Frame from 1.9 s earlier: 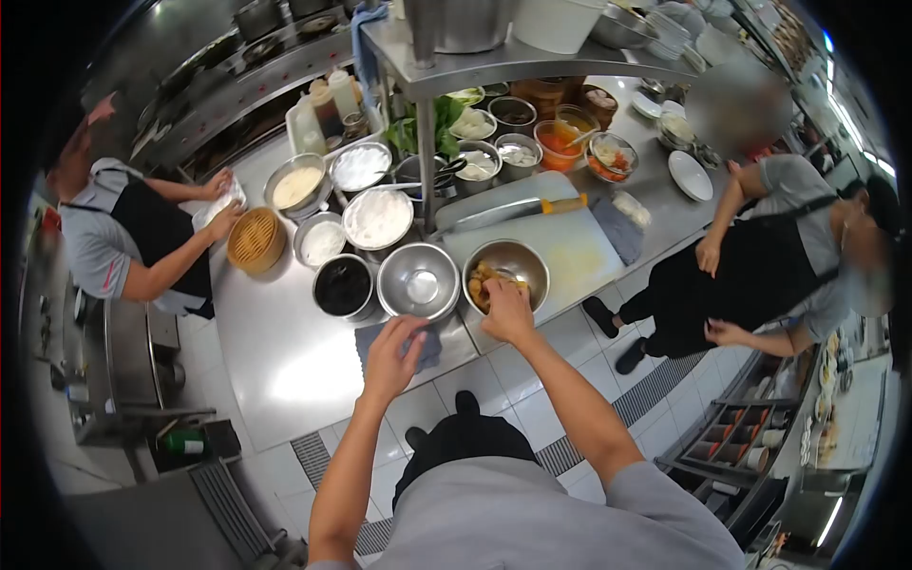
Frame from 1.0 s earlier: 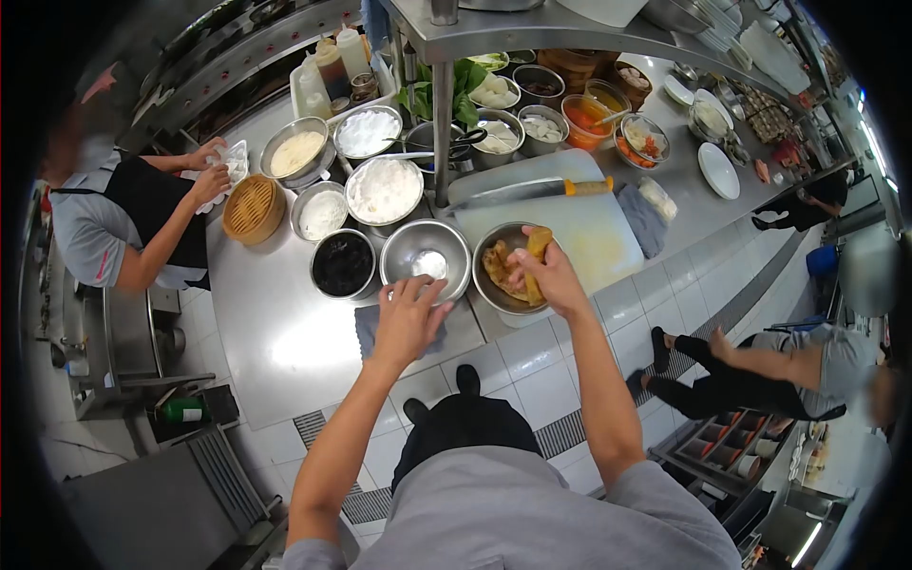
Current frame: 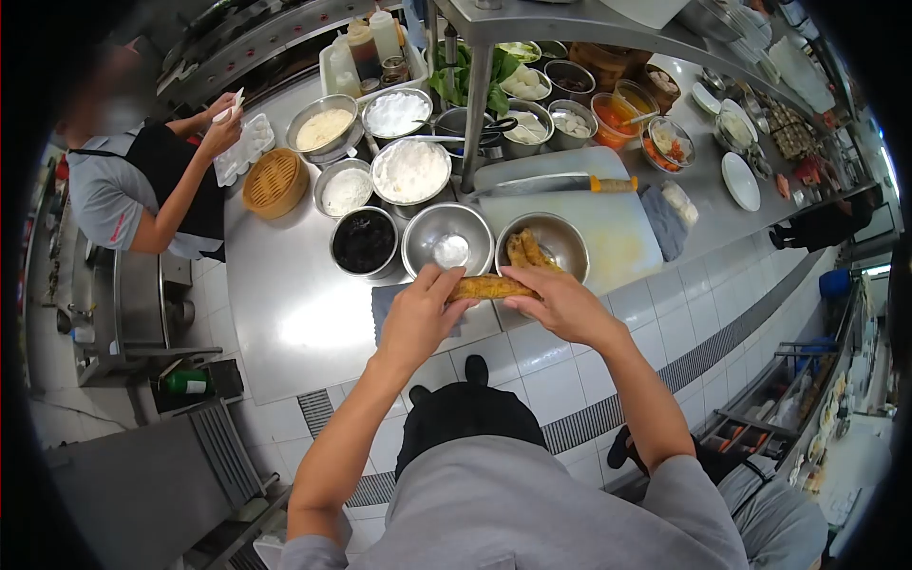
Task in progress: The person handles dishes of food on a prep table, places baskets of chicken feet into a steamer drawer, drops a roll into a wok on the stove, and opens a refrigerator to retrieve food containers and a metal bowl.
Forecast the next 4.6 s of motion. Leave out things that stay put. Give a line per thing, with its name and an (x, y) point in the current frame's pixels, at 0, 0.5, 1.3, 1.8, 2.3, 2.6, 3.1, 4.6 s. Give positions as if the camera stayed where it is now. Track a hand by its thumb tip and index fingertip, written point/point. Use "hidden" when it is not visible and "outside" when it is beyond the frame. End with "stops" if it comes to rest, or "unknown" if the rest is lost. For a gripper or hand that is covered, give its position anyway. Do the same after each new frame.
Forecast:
golden fried roll: (489, 288) (485, 293) (454, 244) (457, 237) (371, 354) (371, 354) (371, 354) (429, 367)
steel mixing bowl: (447, 244) (447, 244) (446, 248) (441, 239) (323, 352) (303, 352) stops
left hand: (474, 299)/(464, 267) (461, 300)/(460, 261) (418, 245)/(404, 229) (403, 242)/(396, 239) (299, 371)/(290, 372) (281, 365)/(277, 368) (247, 362)/(253, 365) (271, 327)/(287, 326)
right hand: (509, 298)/(506, 262) (502, 302)/(499, 266) (464, 242)/(458, 224) (463, 247)/(466, 215) (366, 360)/(358, 336) (325, 350)/(339, 324) (350, 340)/(365, 325) (284, 389)/(300, 374)

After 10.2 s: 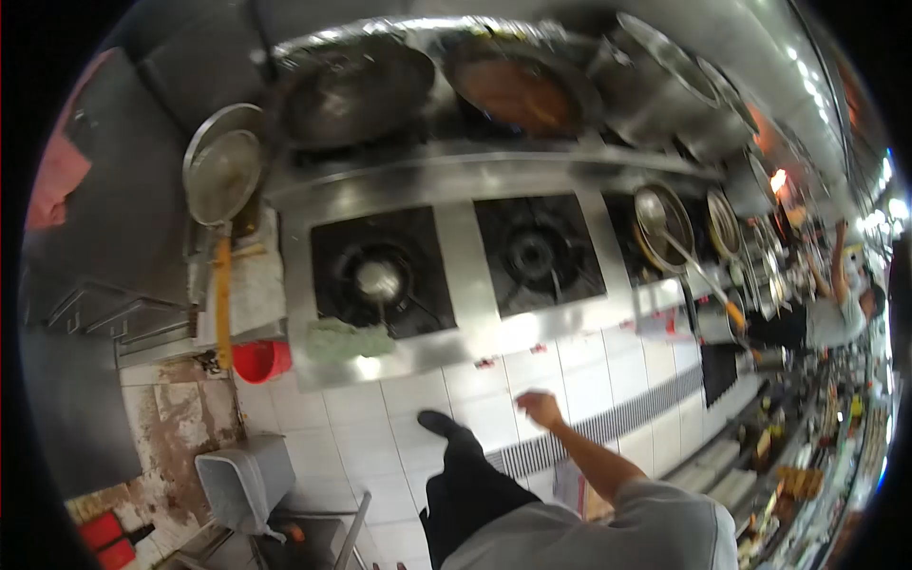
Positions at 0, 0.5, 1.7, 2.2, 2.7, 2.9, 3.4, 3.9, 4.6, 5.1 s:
left hand: (401, 567)/(375, 567) (389, 557)/(361, 550) outside outside outside outside outside outside outside outside
right hand: (521, 398)/(516, 397) (590, 324)/(597, 322) outside outside outside unknown

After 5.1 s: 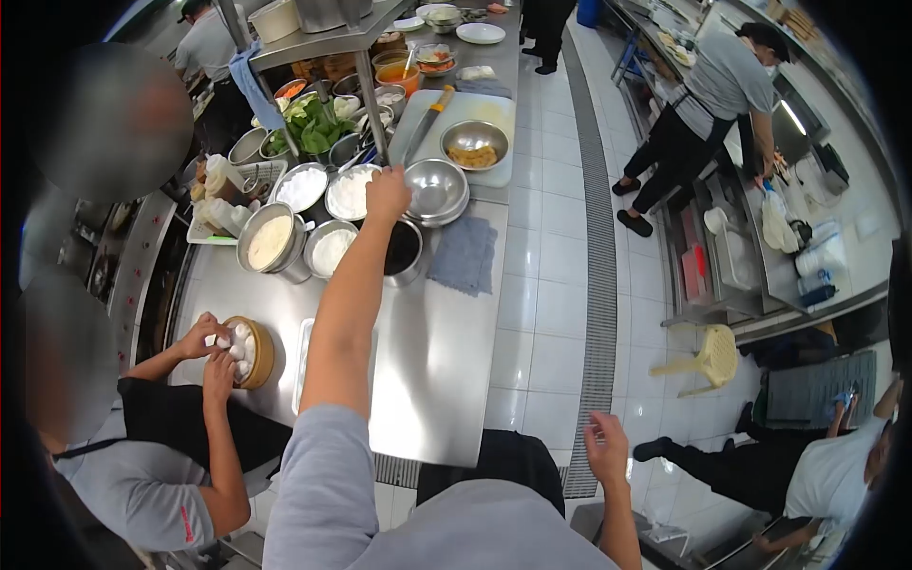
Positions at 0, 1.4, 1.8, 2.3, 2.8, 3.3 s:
steel mixing bowl: (432, 190) (381, 407) outside outside outside outside
white plastic dumpling tray: (316, 365) (370, 351) (373, 489) hidden hidden hidden
left hand: (408, 186)/(398, 171) (359, 446)/(352, 447) outside outside outside outside
right hand: (589, 427)/(592, 410) (403, 356)/(402, 361) (393, 447)/(370, 449) unknown

